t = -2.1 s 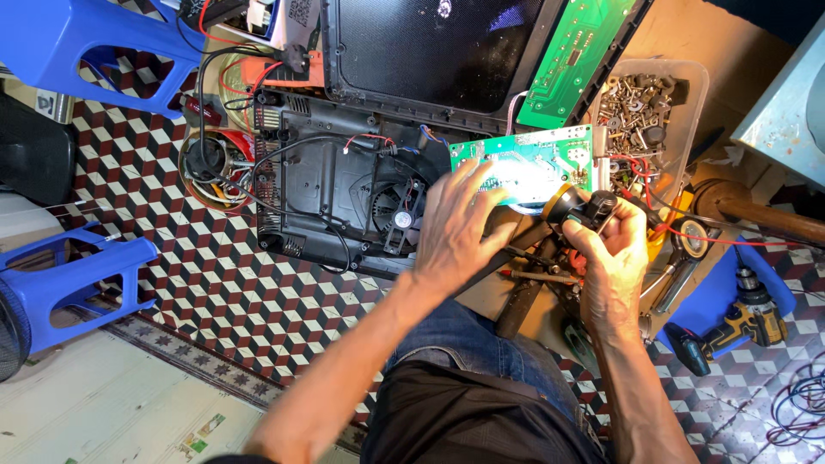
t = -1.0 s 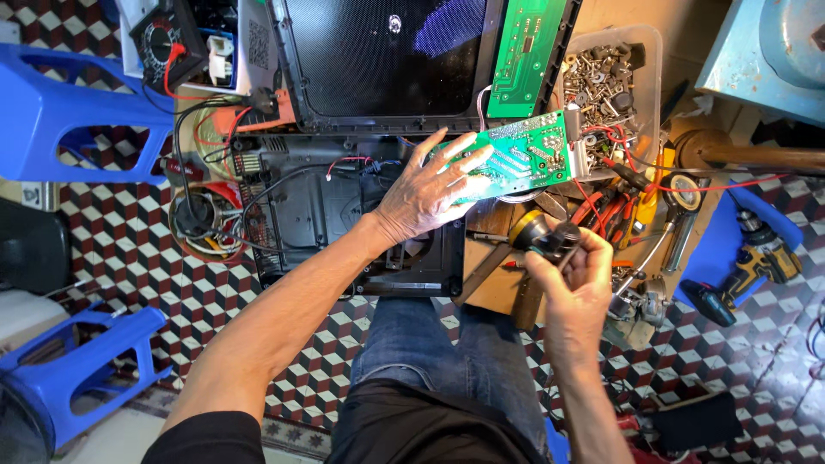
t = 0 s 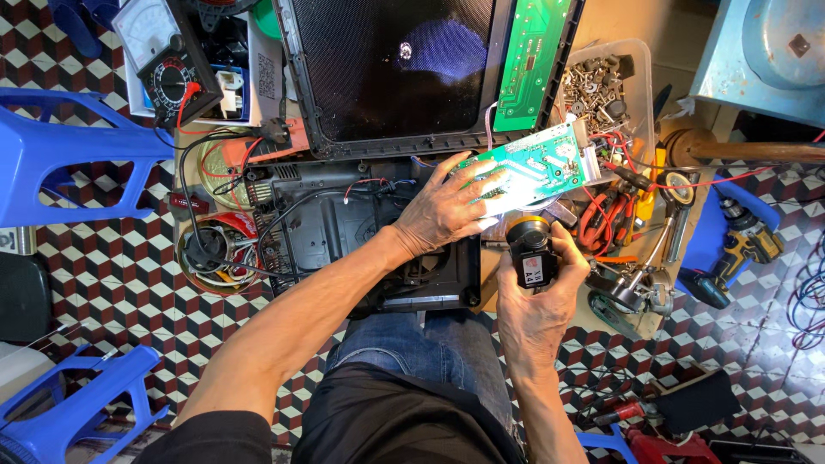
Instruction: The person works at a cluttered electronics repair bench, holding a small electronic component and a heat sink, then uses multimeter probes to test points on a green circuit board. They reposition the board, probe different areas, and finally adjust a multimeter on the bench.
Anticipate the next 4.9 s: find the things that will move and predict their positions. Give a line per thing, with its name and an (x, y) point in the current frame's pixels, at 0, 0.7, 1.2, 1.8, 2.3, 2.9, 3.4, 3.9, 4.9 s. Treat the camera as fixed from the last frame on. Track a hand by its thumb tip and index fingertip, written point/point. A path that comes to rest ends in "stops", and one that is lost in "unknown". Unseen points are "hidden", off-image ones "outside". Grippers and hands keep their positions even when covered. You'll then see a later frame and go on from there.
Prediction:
green circuit board with heat sink: (528, 169) (533, 170) (538, 168) (539, 163) (522, 135) (494, 120) (488, 128) (479, 113) (473, 114)
black headlamp flashlight with gold ring: (532, 251) (543, 250) (546, 249) (555, 252) (546, 245) (529, 238) (533, 218) (524, 204) (524, 184)
left hand: (486, 228)/(498, 200) (494, 227)/(503, 200) (496, 227)/(505, 191) (498, 211)/(513, 176) (475, 150)/(480, 133) (454, 119)/(466, 120) (455, 129)/(468, 128) (428, 124)/(448, 118) (417, 104)/(450, 113)
right hand: (506, 254)/(557, 237) (514, 251)/(567, 235) (518, 249)/(571, 232) (524, 249)/(585, 232) (516, 245)/(578, 224) (503, 242)/(555, 221) (518, 232)/(556, 214) (516, 220)/(545, 197) (514, 198)/(542, 179)

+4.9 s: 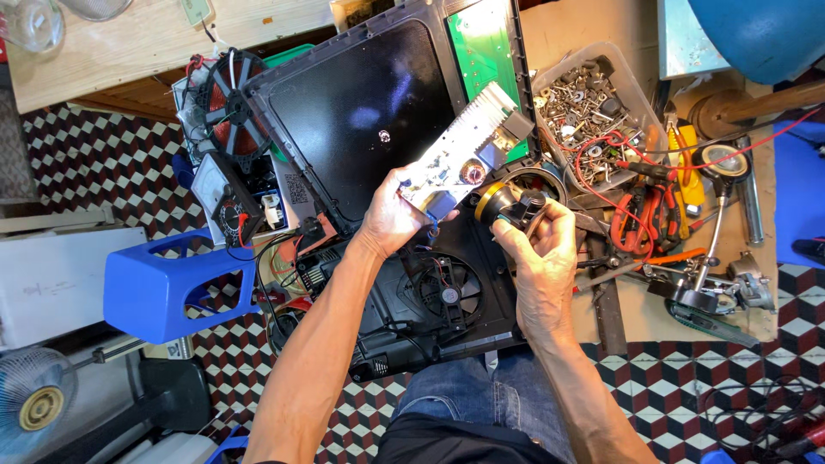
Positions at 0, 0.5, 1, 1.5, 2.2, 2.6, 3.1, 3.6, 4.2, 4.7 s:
green circuit board with heat sink: (462, 155) (465, 153) (467, 155) (472, 155) (502, 172) (524, 179) (533, 210) stops
black headlamp flashlight with gold ring: (511, 208) (497, 205) (491, 212) (499, 203) (523, 217) (537, 231) (576, 259) (565, 271) (562, 284) (547, 287)
left hand: (407, 165)/(442, 161) (411, 164)/(446, 161) (415, 165)/(446, 161) (417, 166)/(450, 166) (446, 192)/(468, 183) (475, 211)/(486, 192) (507, 264)/(510, 231) (511, 272)/(512, 241) (515, 276)/(509, 233) (518, 278)/(507, 240)
right hand: (501, 225)/(530, 197) (476, 222)/(511, 189) (470, 227)/(504, 190) (480, 220)/(517, 188) (505, 236)/(543, 205) (528, 253)/(562, 221) (566, 276)/(600, 250) (547, 285)/(588, 266) (539, 292)/(582, 274) (525, 296)/(568, 265)

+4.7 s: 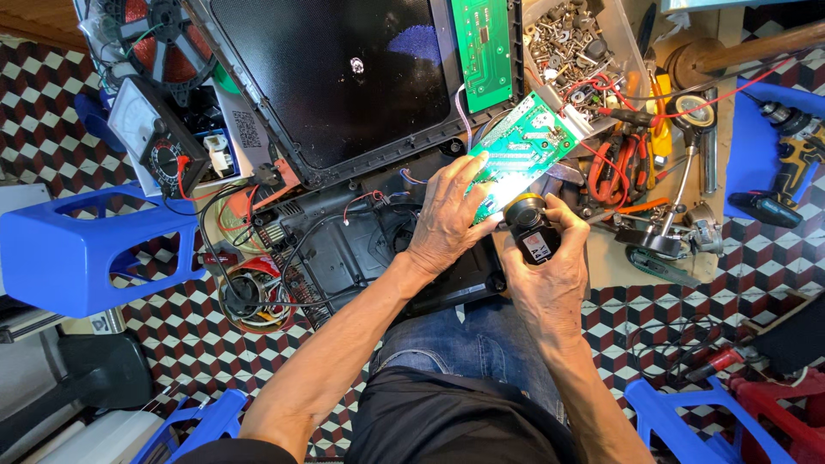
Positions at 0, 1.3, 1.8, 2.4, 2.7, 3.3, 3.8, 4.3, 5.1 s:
black headlamp flashlight with gold ring: (531, 228) (549, 213) (552, 200) (562, 172) (563, 173) (566, 207) (552, 216) (546, 220) (530, 231)
left hand: (498, 223)/(489, 183) (502, 210)/(487, 162) (497, 185)/(488, 124) (502, 186)/(489, 123) (501, 184)/(490, 121) (502, 175)/(494, 121) (496, 183)/(496, 122) (498, 186)/(497, 122) (500, 190)/(497, 122)
right hand: (509, 238)/(554, 206) (523, 223)/(570, 190) (529, 210)/(569, 186) (542, 181)/(578, 155) (542, 181)/(578, 154) (549, 215)/(588, 192) (532, 227)/(573, 199) (529, 237)/(566, 196) (514, 249)/(543, 206)

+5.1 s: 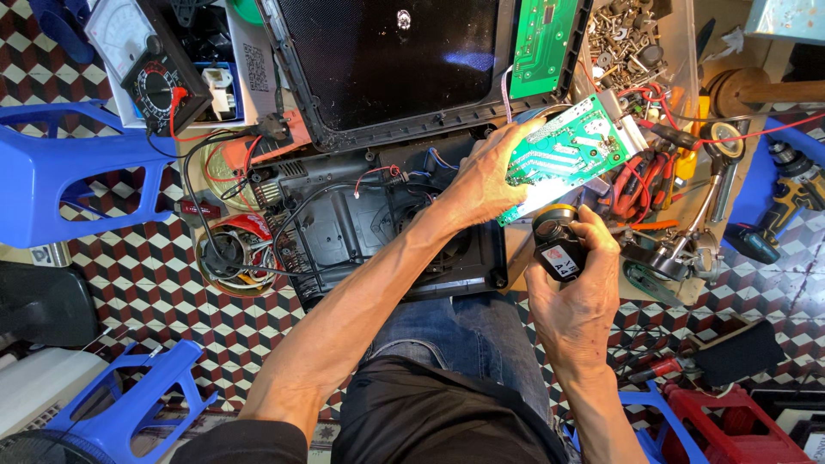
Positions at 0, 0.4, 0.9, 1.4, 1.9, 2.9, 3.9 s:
black headlamp flashlight with gold ring: (559, 242) (557, 247) (554, 247) (562, 255) (525, 250) (604, 210) (492, 221)
magnifying glass on metal stand: (726, 139) (726, 139) (726, 139) (726, 139) (725, 167) (725, 242) (662, 189)
left hand: (525, 191)/(538, 118) (525, 191)/(538, 119) (528, 191)/(536, 119) (544, 191)/(534, 115) (513, 257)/(504, 225) (579, 196)/(603, 188) (506, 243)/(497, 186)
right hand: (537, 257)/(581, 220) (538, 261)/(579, 225) (535, 261)/(577, 225) (536, 269)/(586, 237) (511, 314)/(536, 276) (682, 348)/(657, 335) (624, 277)/(622, 256)

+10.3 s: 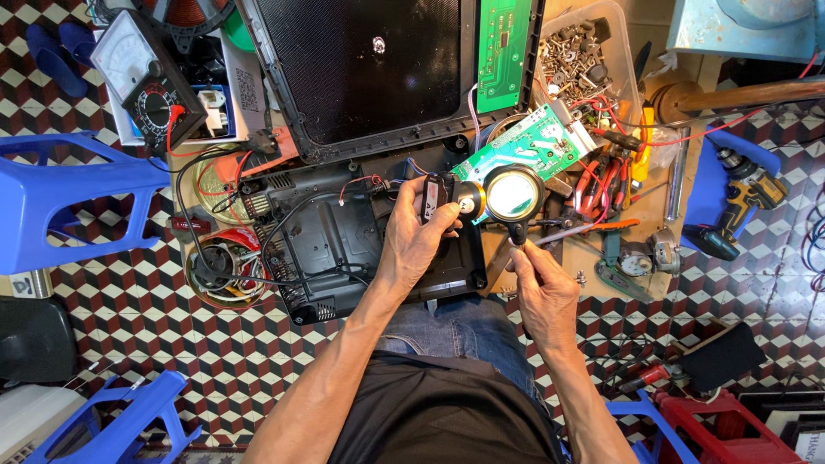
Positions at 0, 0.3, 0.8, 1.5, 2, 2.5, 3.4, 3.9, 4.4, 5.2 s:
black headlamp flashlight with gold ring: (449, 198) (451, 199) (455, 197) (458, 198) (426, 196) (401, 226) (421, 273) (387, 285) (351, 250) (330, 235)
magnifying glass on metal stand: (512, 195) (513, 194) (517, 192) (519, 192) (666, 231) (821, 256) (760, 184) (772, 196) (791, 213) (792, 184)
left hand: (453, 206)/(439, 182) (457, 206)/(440, 183) (461, 204)/(444, 180) (462, 205)/(445, 180) (436, 204)/(416, 183) (416, 233)/(389, 204) (418, 274)/(409, 266) (389, 281)/(387, 278) (342, 243)/(345, 241) (327, 225)/(317, 219)
right hand: (515, 256)/(514, 238) (516, 256)/(514, 238) (518, 254)/(515, 239) (519, 254)/(515, 242) (628, 286)/(614, 280) (746, 300)/(722, 289) (703, 177)/(698, 175) (672, 200)/(674, 192) (700, 191)/(702, 182) (706, 207)/(684, 223)

